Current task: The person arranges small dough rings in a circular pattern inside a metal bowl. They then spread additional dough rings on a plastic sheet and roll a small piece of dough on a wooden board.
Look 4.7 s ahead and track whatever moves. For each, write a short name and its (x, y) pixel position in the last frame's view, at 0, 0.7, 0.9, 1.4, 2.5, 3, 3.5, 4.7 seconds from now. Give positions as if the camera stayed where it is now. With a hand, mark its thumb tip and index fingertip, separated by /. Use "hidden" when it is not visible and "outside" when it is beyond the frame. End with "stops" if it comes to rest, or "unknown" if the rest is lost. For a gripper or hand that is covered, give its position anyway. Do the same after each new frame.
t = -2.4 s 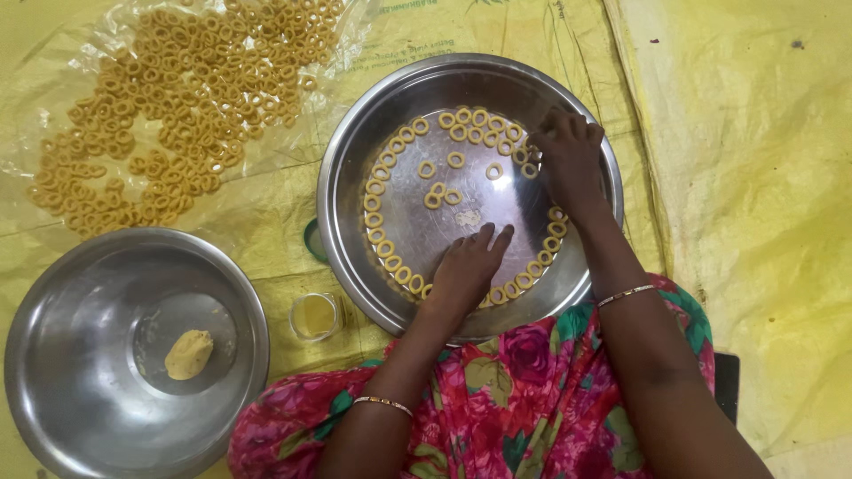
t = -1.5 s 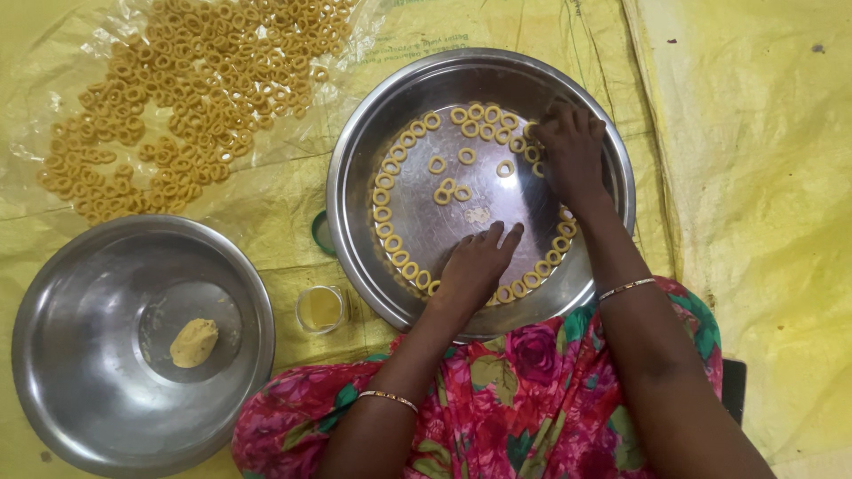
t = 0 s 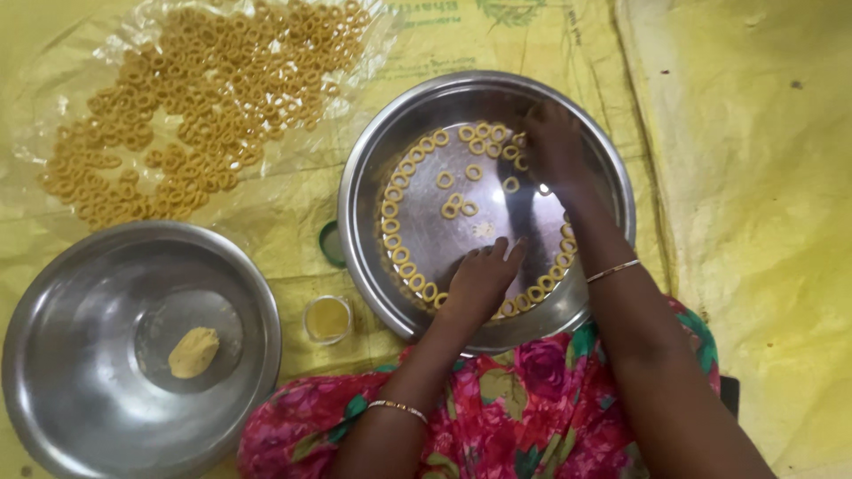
right hand: (527, 143)/(520, 130) (535, 143)/(521, 135) (524, 149)/(505, 133) (525, 147)/(509, 138) (512, 145)/(490, 131) (503, 142)/(493, 129) (500, 139)/(496, 131) (491, 138)/(481, 129)

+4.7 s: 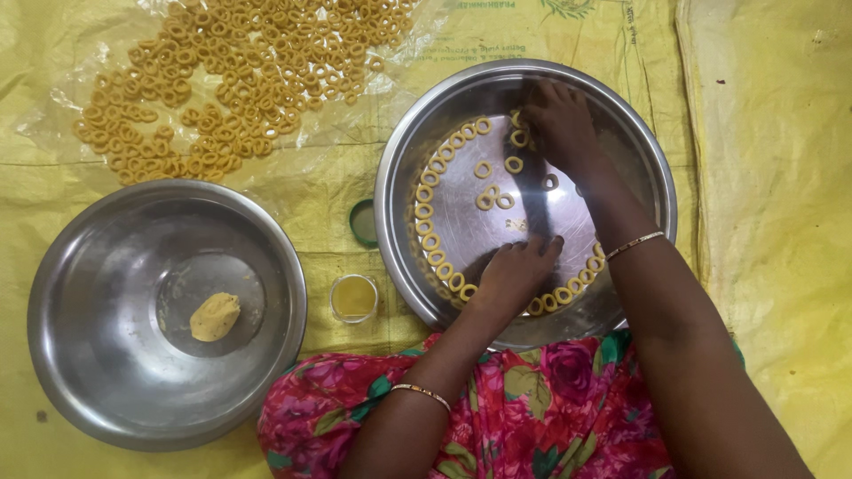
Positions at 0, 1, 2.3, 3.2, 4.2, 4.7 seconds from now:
wide steel bowl with red mark on rim: (526, 205) (526, 205) (526, 205) (544, 173) (552, 176) (543, 174)
left hand: (536, 269)/(555, 237) (534, 266)/(554, 234) (523, 227)/(531, 208) (412, 190)/(393, 155) (417, 191)/(393, 149) (412, 194)/(383, 151)
right hand: (531, 130)/(522, 119) (508, 141)/(515, 130) (573, 133)/(571, 124) (661, 209)/(661, 183) (613, 207)/(598, 185) (522, 245)/(520, 237)

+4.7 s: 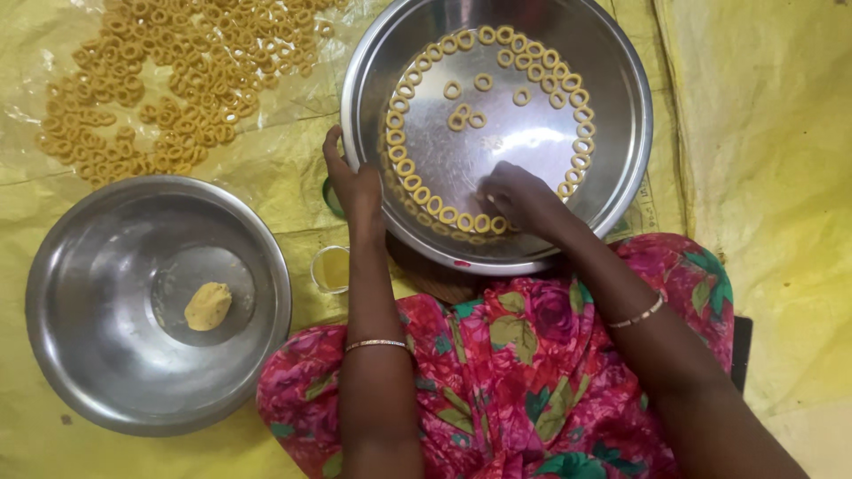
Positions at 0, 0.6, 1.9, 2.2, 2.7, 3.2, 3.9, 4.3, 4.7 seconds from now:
small yellow dough ring: (457, 122) (457, 122) (414, 150) stops
right hand: (489, 202)/(486, 195) (486, 174)/(480, 159) (421, 155)/(420, 151) (419, 155)/(420, 152) (421, 163)/(418, 154) stops

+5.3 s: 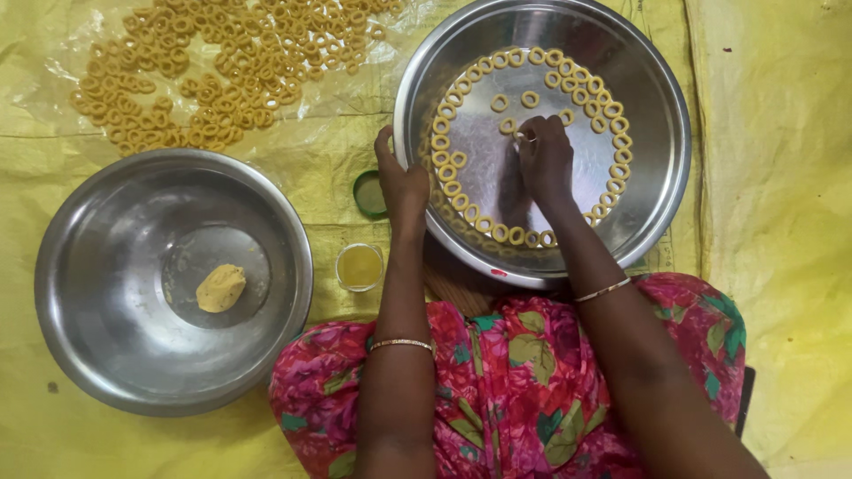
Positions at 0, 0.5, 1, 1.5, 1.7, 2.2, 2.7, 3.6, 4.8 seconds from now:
small yellow dough ring: (523, 137) (476, 173) (469, 176) (469, 176) (468, 176) (464, 177) (495, 165) stops
small yellow dough ring: (507, 126) (507, 126) (507, 126) (507, 126) (507, 126) (507, 126) (508, 127) (478, 194) (519, 178)
right hand: (519, 141)/(521, 131) (480, 186)/(482, 181) (468, 189)/(469, 177) (470, 189)/(468, 176) (471, 190)/(468, 176) (474, 185)/(470, 174) (509, 138)/(510, 130) (481, 199)/(477, 186) (507, 116)/(505, 101)

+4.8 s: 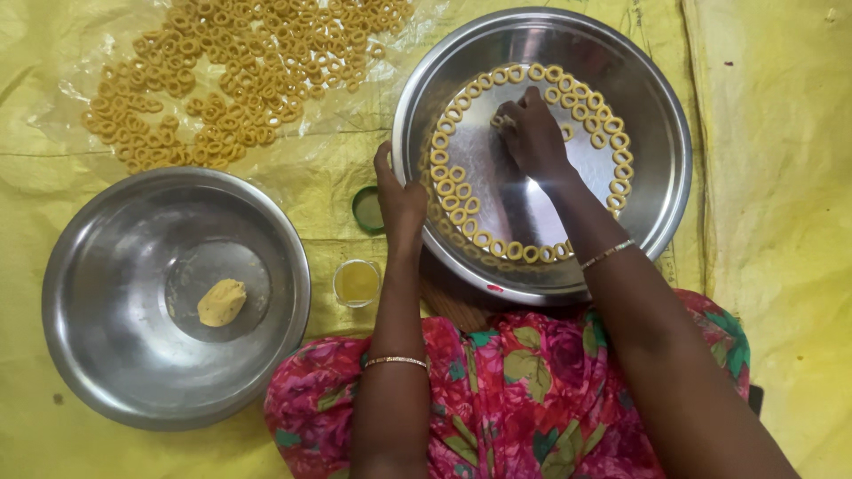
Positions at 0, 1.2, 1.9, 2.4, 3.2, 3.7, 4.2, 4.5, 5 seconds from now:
wide steel bowl with red mark on rim: (542, 156) (544, 150) (545, 154) (547, 152) (555, 147) (555, 146) (543, 180) (549, 173) (562, 174)
small yellow dough ring: (501, 120) (502, 220) (530, 210) stops
small yellow dough ring: (566, 132) (566, 132) (566, 132) (574, 138) (494, 198) (499, 198) (485, 200) stops
small yellow dough ring: (537, 111) (537, 111) (537, 111) (537, 111) (537, 111) (537, 111) (571, 138) (567, 154) (484, 205)
left hand: (413, 185)/(389, 144) (415, 196)/(387, 154) (416, 184)/(383, 144) (423, 203)/(393, 165) (430, 194)/(401, 155) (428, 194)/(399, 154) (406, 178)/(378, 151) (408, 199)/(394, 181) (422, 196)/(410, 173)
right hand: (505, 129)/(503, 116) (496, 216)/(489, 207) (538, 173)/(537, 165) (576, 137)/(575, 132) (492, 194)/(497, 186) (494, 193)/(495, 183) (572, 146)/(574, 130) (568, 154)/(573, 152) (491, 201)/(492, 201)

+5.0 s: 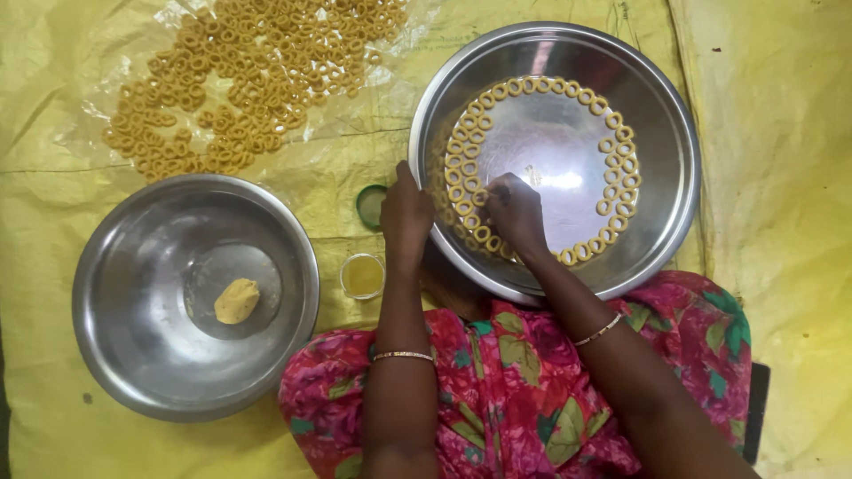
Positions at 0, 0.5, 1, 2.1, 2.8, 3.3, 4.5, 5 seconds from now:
small yellow dough ring: (481, 198) (479, 198) (479, 198) (469, 157) stops
small yellow dough ring: (603, 206) (603, 206) (603, 206) (584, 213) (491, 191) (473, 177) stops
left hand: (420, 192)/(408, 171) (421, 190)/(406, 168) (423, 189)/(404, 160) (427, 187)/(400, 151) (422, 188)/(402, 154) (425, 186)/(401, 153) (421, 185)/(400, 154) (428, 198)/(410, 174)
right hand: (487, 194)/(488, 194) (489, 196)/(489, 195) (489, 197)/(490, 189) (577, 213)/(592, 211) (491, 205)/(503, 195) (479, 188)/(477, 178) (525, 172)/(529, 161) (602, 162)/(616, 159)

